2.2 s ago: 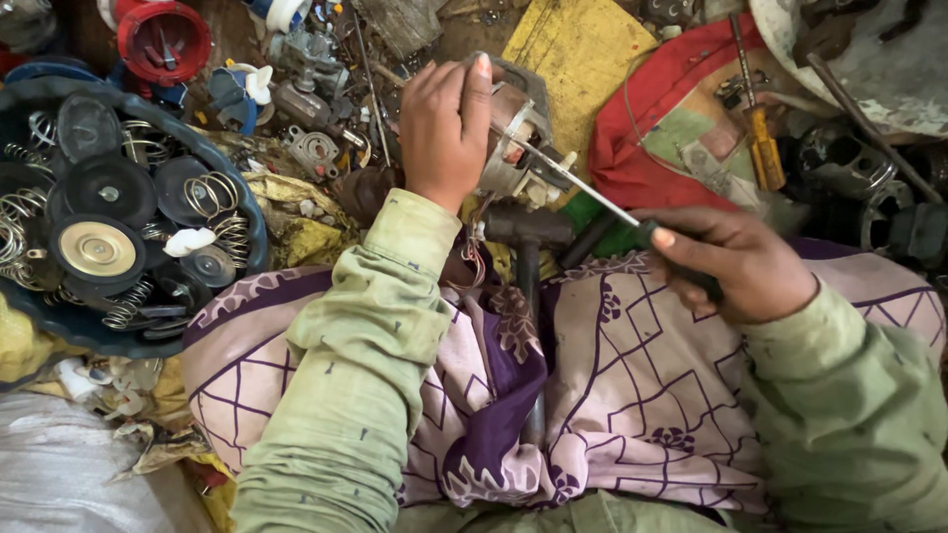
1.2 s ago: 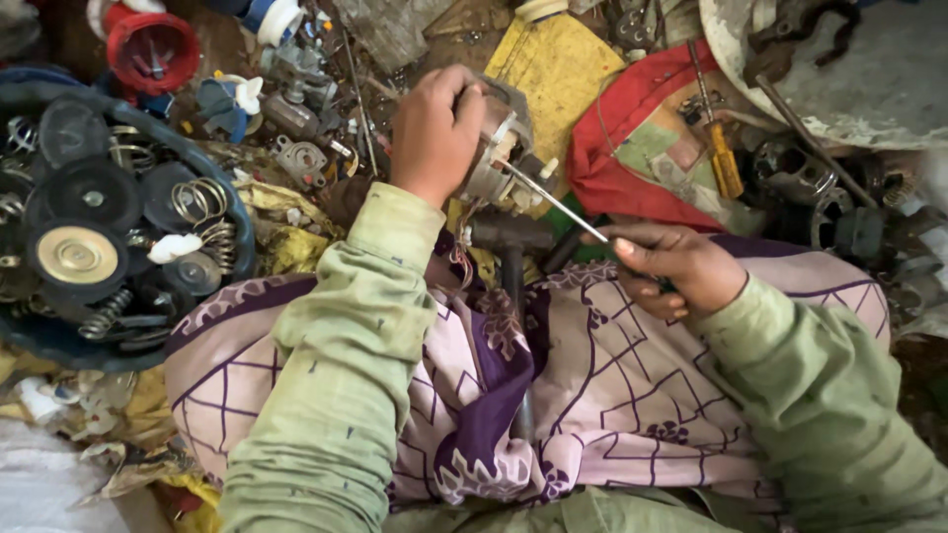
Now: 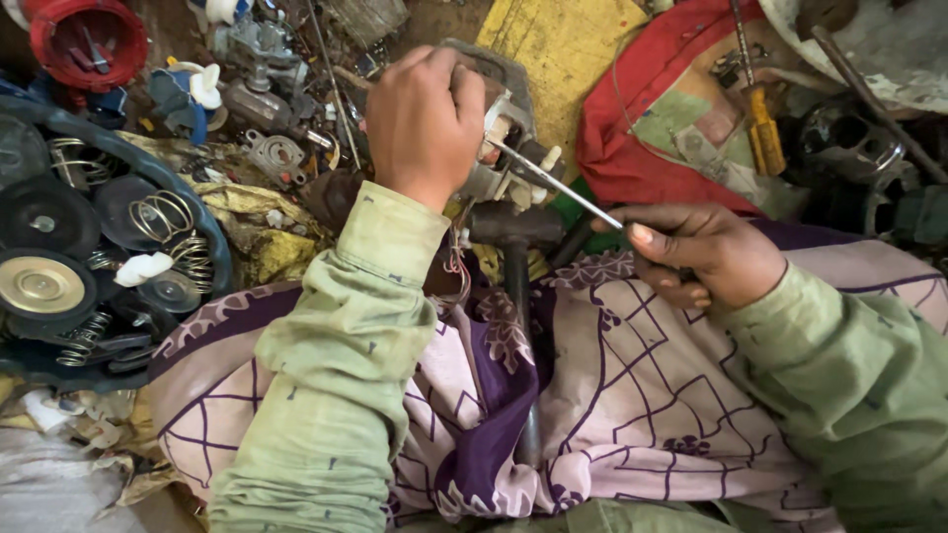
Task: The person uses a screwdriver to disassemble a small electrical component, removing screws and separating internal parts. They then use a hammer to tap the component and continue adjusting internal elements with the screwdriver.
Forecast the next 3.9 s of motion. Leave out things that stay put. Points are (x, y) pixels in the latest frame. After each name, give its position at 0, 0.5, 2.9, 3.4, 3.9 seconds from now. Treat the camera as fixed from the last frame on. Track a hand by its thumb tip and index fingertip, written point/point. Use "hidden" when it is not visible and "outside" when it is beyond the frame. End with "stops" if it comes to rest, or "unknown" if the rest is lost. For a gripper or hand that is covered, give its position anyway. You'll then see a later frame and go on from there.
green-handled screwdriver: (607, 219) (614, 222) (618, 250) (592, 281) (634, 276)
left hand: (463, 64)/(462, 83) (469, 72)/(460, 88) (462, 22)/(439, 34) unknown
right hand: (644, 233)/(603, 227) (629, 258)/(623, 223) (647, 291)/(648, 243) (632, 308)/(651, 275) (693, 311)/(681, 302)

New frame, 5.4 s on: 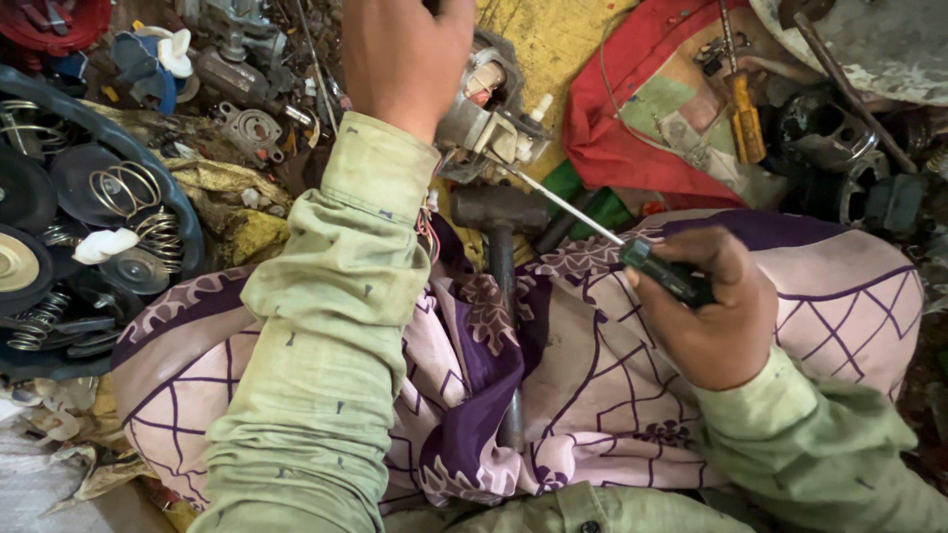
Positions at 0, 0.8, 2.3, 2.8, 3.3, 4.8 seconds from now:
green-handled screwdriver: (607, 234) (606, 235) (603, 237) (609, 240) (607, 238) (582, 123)
small electric motor: (470, 101) (467, 99) hidden hidden hidden (467, 127)
small off-white plastic brush holder: (517, 138) (515, 138) hidden hidden hidden (507, 170)
right hand: (639, 274)/(669, 253) (656, 250)/(637, 247) (631, 283)/(648, 254) (658, 273)/(665, 252) (657, 279)/(668, 260) (542, 160)/(556, 156)

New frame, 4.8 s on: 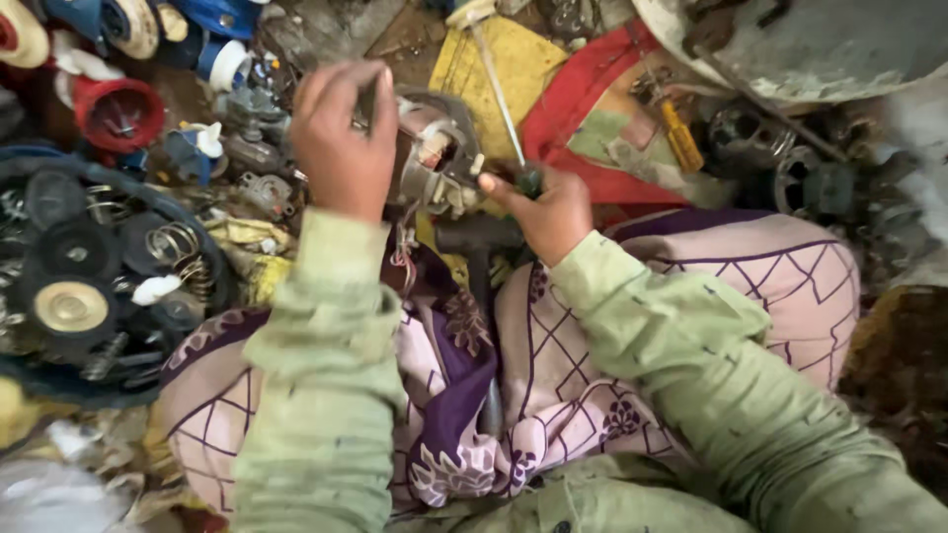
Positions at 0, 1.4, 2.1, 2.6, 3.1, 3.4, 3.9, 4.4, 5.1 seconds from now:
green-handled screwdriver: (512, 136) (515, 139) (515, 134) (632, 128) (562, 192) (548, 192) (548, 186) (543, 190) (541, 190)
small electric motor: (422, 151) (438, 157) (449, 164) (435, 130) (431, 141) stops
small off-white plastic brush holder: (459, 181) (478, 187) (485, 186) (455, 140) stops
left hand: (389, 76)/(383, 73) (458, 224)/(461, 209) (452, 217)/(453, 146) (424, 157)/(413, 79) (448, 199)/(412, 79) (447, 194)/(412, 79) (444, 190)/(412, 80) stops
right hand: (483, 168)/(500, 166) (497, 165)/(503, 209) (504, 171)/(506, 183) (663, 171)/(669, 131) (597, 208)/(610, 185) (582, 213)/(591, 186) (592, 213)/(578, 199) (579, 219)/(570, 203) (574, 217)/(568, 202)

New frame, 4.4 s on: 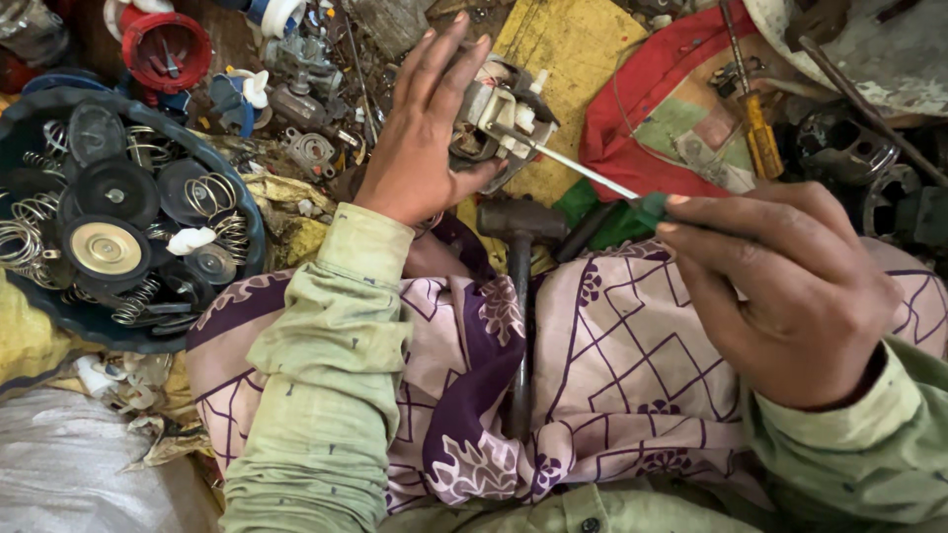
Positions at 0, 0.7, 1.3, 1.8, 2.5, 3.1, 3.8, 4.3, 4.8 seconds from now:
right hand: (669, 236)/(667, 219) (664, 233)/(664, 217) (664, 229)/(665, 213) (653, 230)/(686, 196) (682, 204)/(691, 189) (696, 199)/(705, 192) (667, 240)/(672, 216) (683, 225)/(682, 200) (672, 236)/(685, 205)

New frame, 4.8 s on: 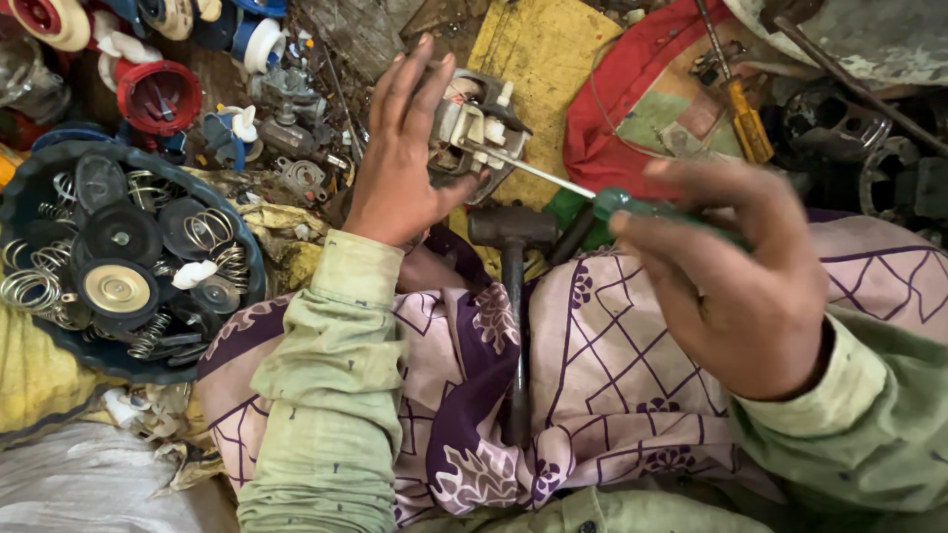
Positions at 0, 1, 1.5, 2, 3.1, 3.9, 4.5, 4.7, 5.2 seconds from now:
green-handled screwdriver: (598, 198) (601, 197) (683, 142) (595, 117) (560, 129) (621, 96) (619, 90) (617, 93) (641, 110)
small electric motor: (464, 129) (466, 128) (466, 132) (462, 134) (471, 136) (464, 137) (405, 104) (418, 114) (464, 137)
small off-white plastic brush holder: (486, 132) (486, 131) (488, 135) (503, 155) (534, 170) (547, 41) (538, 70) stops
left hand: (480, 180)/(449, 62) (481, 180)/(452, 61) (485, 185)/(450, 65) (482, 197)/(499, 90) (477, 193)/(504, 110) (481, 194)/(481, 103) (441, 173)/(380, 57) (445, 181)/(389, 58) (472, 184)/(462, 74)
right hand: (640, 246)/(648, 216) (639, 242)/(659, 210) (697, 197)/(700, 165) (535, 143)/(547, 131) (530, 205)/(548, 139) (588, 135)/(622, 65) (622, 128)/(616, 66) (620, 130)/(613, 69) (653, 184)/(653, 91)

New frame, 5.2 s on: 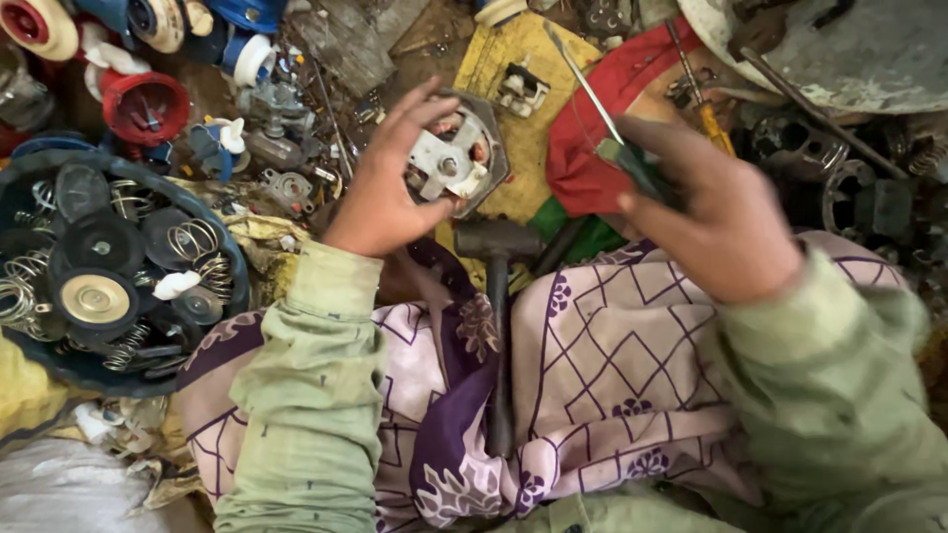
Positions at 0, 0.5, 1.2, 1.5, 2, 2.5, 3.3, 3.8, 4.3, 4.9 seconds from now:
green-handled screwdriver: (613, 133) (608, 276) (518, 279) (531, 283) (508, 301) (526, 294) (417, 336) (411, 333) (450, 284) (426, 297)
small electric motor: (447, 155) (446, 157) (436, 160) (435, 164) (434, 173) (433, 172) (435, 178) (399, 202) (374, 213) (369, 204)
left hand: (455, 200)/(446, 96) (489, 211)/(450, 87) (479, 212)/(445, 110) (478, 215)/(442, 112) (475, 220)/(441, 120) (475, 219)/(439, 126) (479, 228)/(431, 129) (437, 255)/(412, 157) (460, 267)/(451, 247) (454, 253)/(439, 240)
right hand: (625, 202)/(624, 116) (645, 312)/(635, 272) (541, 318)/(543, 268) (555, 323)/(563, 274) (527, 339)/(537, 289) (551, 334)/(564, 287) (453, 391)/(416, 332) (465, 387)/(424, 370) (436, 344)/(453, 335) (396, 398)/(359, 365)

